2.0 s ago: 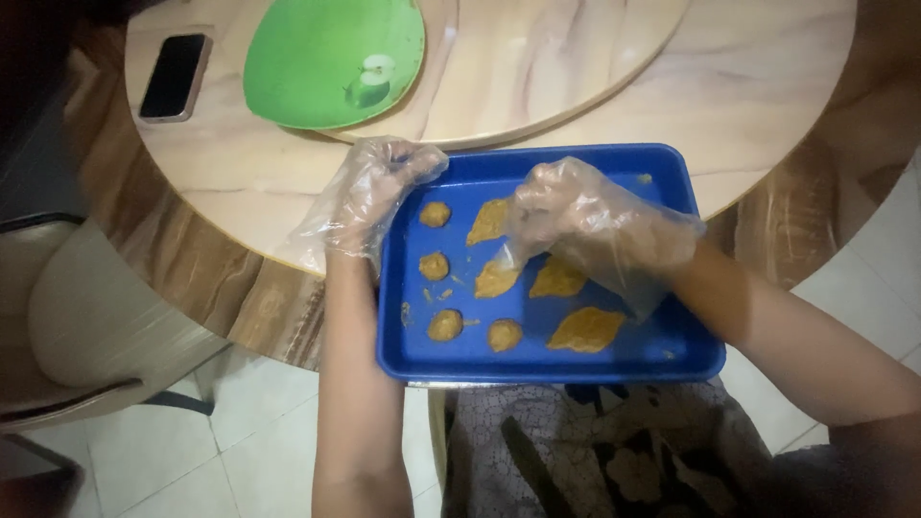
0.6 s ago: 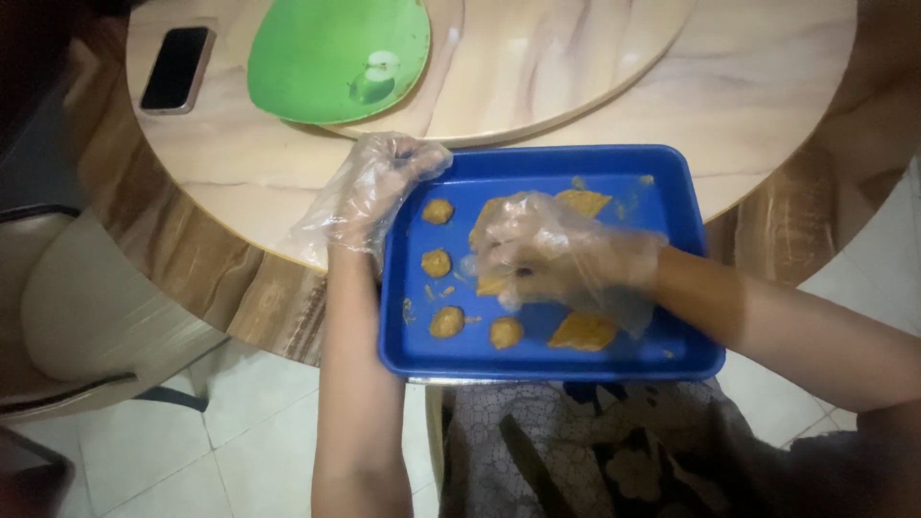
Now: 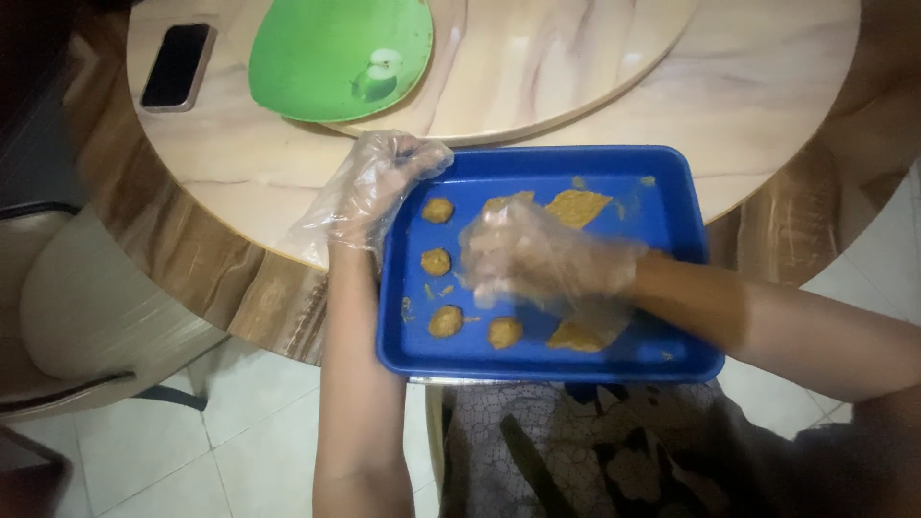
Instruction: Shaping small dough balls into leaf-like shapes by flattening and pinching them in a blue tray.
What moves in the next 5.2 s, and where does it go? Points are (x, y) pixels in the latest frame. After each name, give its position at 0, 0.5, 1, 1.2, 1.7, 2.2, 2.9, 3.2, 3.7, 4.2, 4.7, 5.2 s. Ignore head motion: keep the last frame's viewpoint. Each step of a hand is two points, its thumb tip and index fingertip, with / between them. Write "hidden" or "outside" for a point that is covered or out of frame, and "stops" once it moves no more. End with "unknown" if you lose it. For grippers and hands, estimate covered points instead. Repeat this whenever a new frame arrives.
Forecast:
right hand: (466, 284)/(471, 289) (501, 254)/(520, 265) (487, 259)/(506, 277) (511, 264)/(510, 275) (510, 272)/(507, 257) (485, 258)/(504, 267) (499, 238)/(521, 262) (496, 246)/(528, 262) (519, 237)/(531, 259) (523, 243)/(530, 250) (527, 235)/(551, 243) (509, 218)/(523, 234)

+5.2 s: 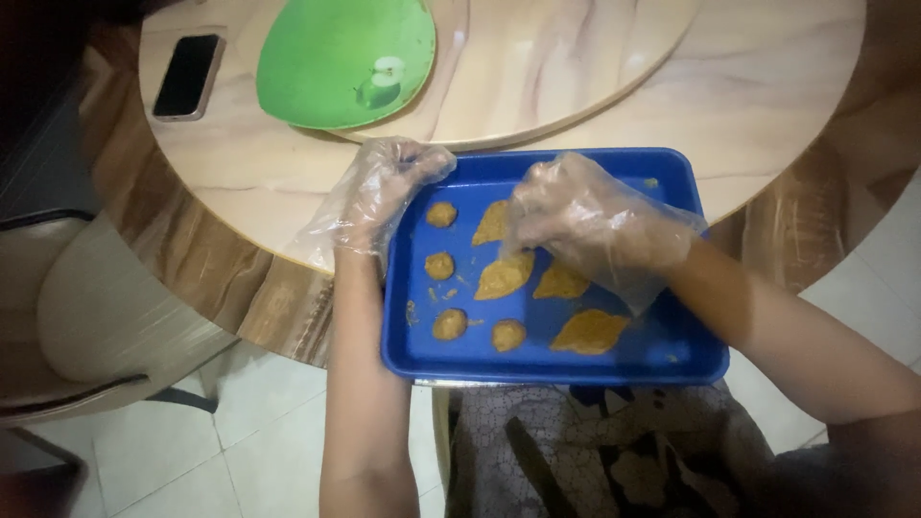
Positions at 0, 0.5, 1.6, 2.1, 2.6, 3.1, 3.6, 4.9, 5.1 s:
leaf-shaped dough piece: (505, 276) (506, 275) (506, 276) (507, 276) (506, 278) (502, 281) (498, 282) (487, 285) (496, 285)
right hand: (514, 221)/(528, 237) (537, 249)/(547, 237) (533, 247)/(549, 254) (517, 230)/(528, 244) (509, 248)/(532, 258) (508, 258)/(511, 257) (496, 265)/(495, 272) (479, 307)/(503, 280) (483, 315)/(495, 278)

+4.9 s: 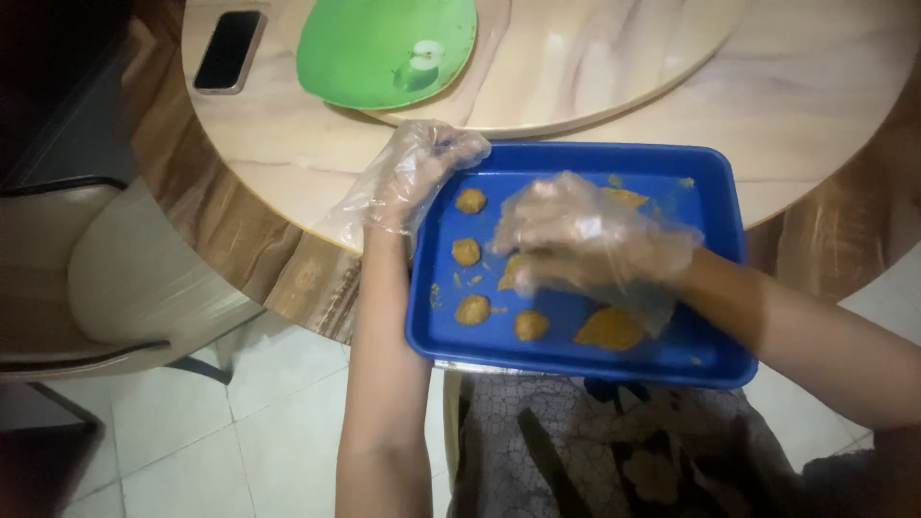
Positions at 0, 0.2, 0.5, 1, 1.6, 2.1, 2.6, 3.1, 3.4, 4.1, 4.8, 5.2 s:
right hand: (506, 294)/(530, 270) (507, 304)/(521, 268) (503, 294)/(519, 276) (521, 290)/(535, 259) (558, 258)/(552, 256) (522, 267)/(531, 273) (515, 258)/(527, 278) (522, 209)/(533, 235) (545, 231)/(536, 267) (556, 228)/(563, 252) (542, 227)/(556, 236) (529, 251)/(546, 255)

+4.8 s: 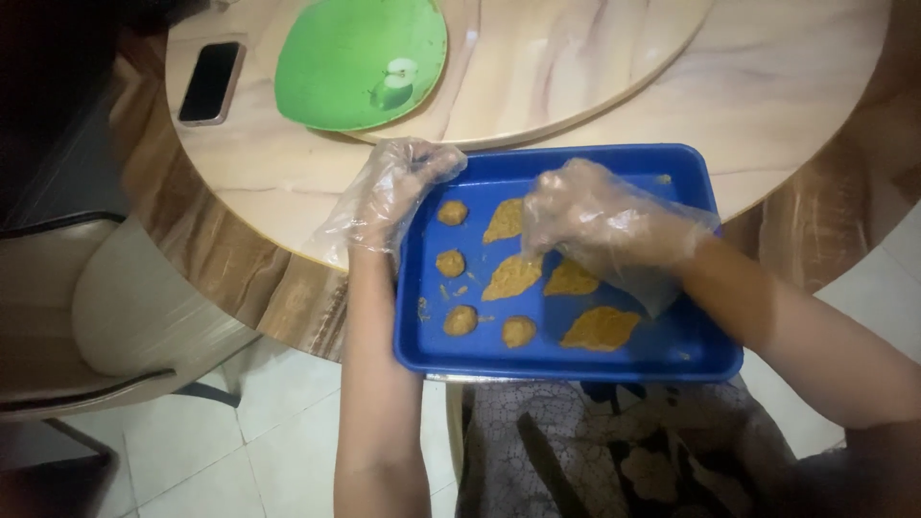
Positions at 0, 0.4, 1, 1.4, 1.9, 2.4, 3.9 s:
right hand: (522, 236)/(536, 244) (508, 261)/(526, 263) (505, 266)/(505, 260) (521, 273)/(522, 270) (530, 253)/(539, 268) (530, 279)/(530, 258) (549, 245)/(557, 238)

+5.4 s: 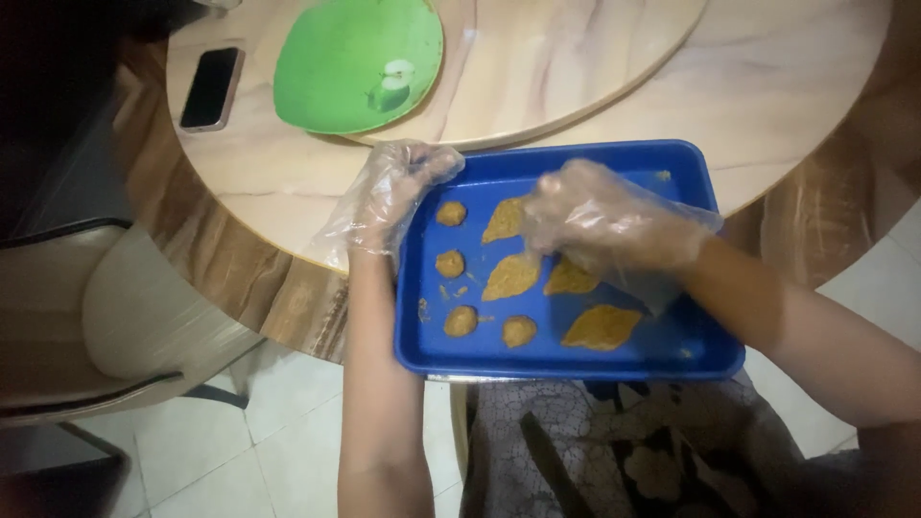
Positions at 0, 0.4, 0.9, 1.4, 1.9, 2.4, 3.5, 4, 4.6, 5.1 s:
right hand: (541, 238)/(548, 242) (540, 229)/(548, 237) (530, 235)/(542, 240) (508, 255)/(512, 257) (505, 250)/(519, 280) (537, 275)/(529, 276) (529, 251)/(545, 249) (539, 222)/(559, 231) (542, 248)/(556, 247) (551, 248)/(564, 240)

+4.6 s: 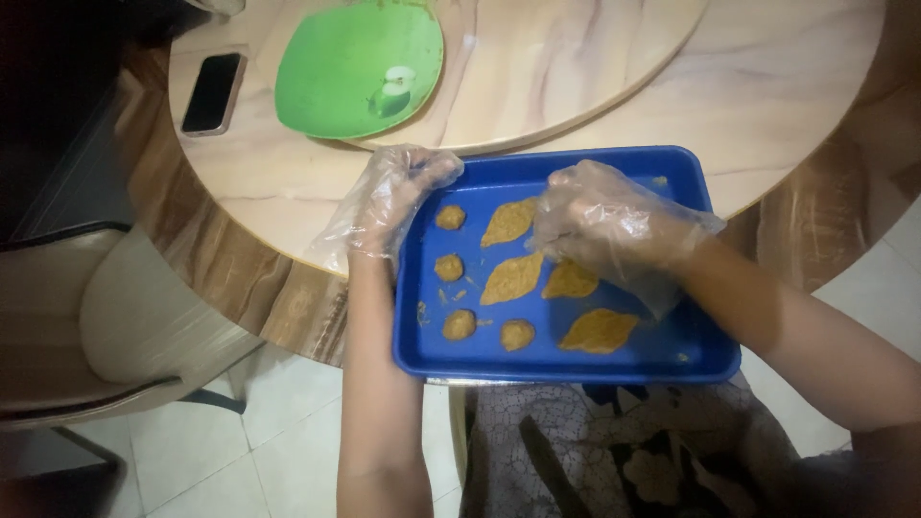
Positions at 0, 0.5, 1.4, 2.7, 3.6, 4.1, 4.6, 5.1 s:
right hand: (541, 252)/(555, 251) (550, 252)/(564, 244) (529, 303)/(513, 263) (490, 281)/(504, 287) (507, 252)/(524, 265) (542, 284)/(554, 259) (555, 261)/(577, 261) (547, 256)/(564, 260)

